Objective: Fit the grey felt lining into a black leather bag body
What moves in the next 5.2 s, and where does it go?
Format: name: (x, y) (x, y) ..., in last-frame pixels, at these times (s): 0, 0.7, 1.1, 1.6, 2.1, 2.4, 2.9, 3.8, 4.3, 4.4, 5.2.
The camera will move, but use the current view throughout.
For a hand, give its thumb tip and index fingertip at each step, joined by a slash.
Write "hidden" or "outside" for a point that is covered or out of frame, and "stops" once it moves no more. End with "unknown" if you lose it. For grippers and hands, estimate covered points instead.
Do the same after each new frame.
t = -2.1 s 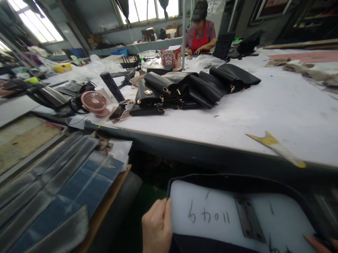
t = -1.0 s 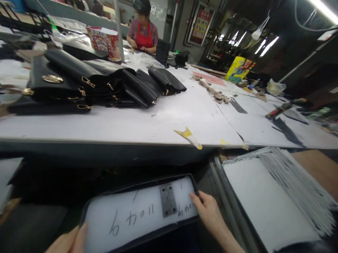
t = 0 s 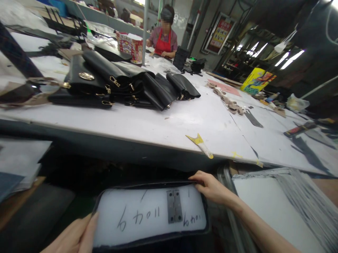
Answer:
black leather bag body on a white form: (151, 214) (152, 214) (152, 210) (137, 209) (126, 211) (126, 213) (128, 213) (136, 202) (131, 205) (129, 207) (124, 207)
right hand: (198, 186)/(187, 181) (173, 198)/(169, 185) (144, 213)/(135, 209) (108, 188)/(116, 190) (113, 186)/(114, 192) (116, 184)/(114, 192) (111, 188)/(111, 191) (106, 206)/(94, 198) (110, 189)/(107, 192) (111, 187)/(108, 191) (101, 191)/(109, 193)

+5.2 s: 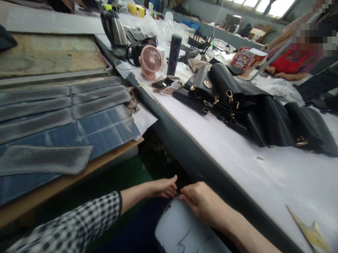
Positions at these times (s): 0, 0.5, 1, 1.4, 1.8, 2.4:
black leather bag body on a white form: (190, 232) (188, 231) (187, 226) (189, 238) outside outside
left hand: (178, 175)/(177, 191) (182, 190)/(184, 200) unknown
right hand: (182, 196)/(189, 206) (186, 199)/(187, 206) (186, 200)/(185, 203) (179, 216)/(182, 199) (187, 243)/(183, 219) (176, 249)/(183, 221)

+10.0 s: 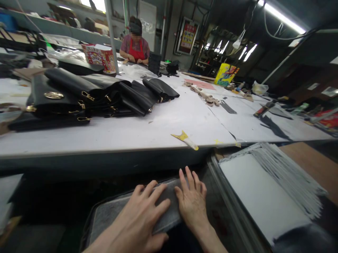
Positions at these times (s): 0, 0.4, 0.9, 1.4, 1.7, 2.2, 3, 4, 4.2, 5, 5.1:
black leather bag body on a white form: (143, 214) (142, 211) (148, 210) (152, 212) (148, 212) (148, 209) (148, 210) (145, 211) (145, 211) (150, 202) (149, 201)
grey felt lining: (142, 211) (143, 209) (150, 204) (152, 206) (150, 205) (149, 204) (149, 205) (146, 207) (147, 207) (151, 201) (150, 201)
left hand: (167, 238)/(172, 206) (176, 225)/(174, 201) (176, 215)/(173, 198) (173, 216)/(176, 197) (175, 214)/(183, 208) (181, 212)/(186, 210) (187, 209)/(191, 204) (190, 205)/(192, 204) (190, 206)/(192, 204) (192, 204)/(196, 196) (192, 204)/(196, 196)
right hand: (178, 188)/(181, 171) (190, 180)/(193, 169) (202, 215)/(201, 202) outside/(156, 243) (182, 237)/(180, 230) (180, 235)/(185, 239) (201, 207)/(202, 218) (200, 198)/(205, 217) (199, 201)/(207, 216) (199, 186)/(196, 193) (198, 186)/(196, 193)

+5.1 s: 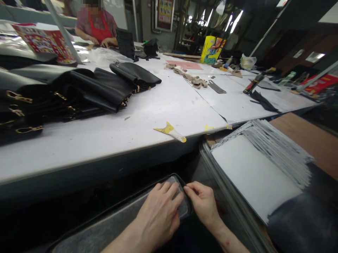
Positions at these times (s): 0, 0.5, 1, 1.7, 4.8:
black leather bag body on a white form: (124, 221) (123, 223) (118, 227) (110, 233) outside
grey felt lining: (126, 221) (122, 223) (118, 226) (112, 228) outside
left hand: (179, 212)/(183, 200) (176, 209)/(186, 188) (177, 213)/(185, 195) (176, 210)/(180, 194) unknown
right hand: (186, 186)/(184, 194) (182, 198)/(177, 196) (184, 197)/(184, 206) (173, 193)/(182, 187) outside

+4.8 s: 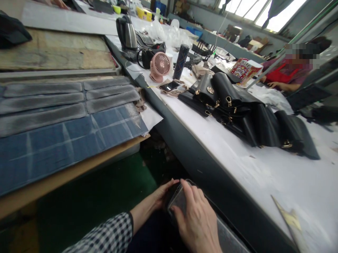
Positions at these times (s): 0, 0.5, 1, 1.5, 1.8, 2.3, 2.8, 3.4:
black leather bag body on a white form: (206, 226) (206, 228) (210, 233) (224, 238) (227, 247) (230, 249) outside outside
grey felt lining: (207, 225) (207, 226) (213, 230) (225, 238) (228, 246) (231, 248) outside outside
right hand: (180, 205)/(181, 181) (178, 205)/(177, 184) (178, 205)/(179, 185) (180, 204)/(188, 179) (182, 207)/(193, 184) (188, 212)/(193, 189) (199, 222)/(197, 209) (195, 217)/(192, 205)

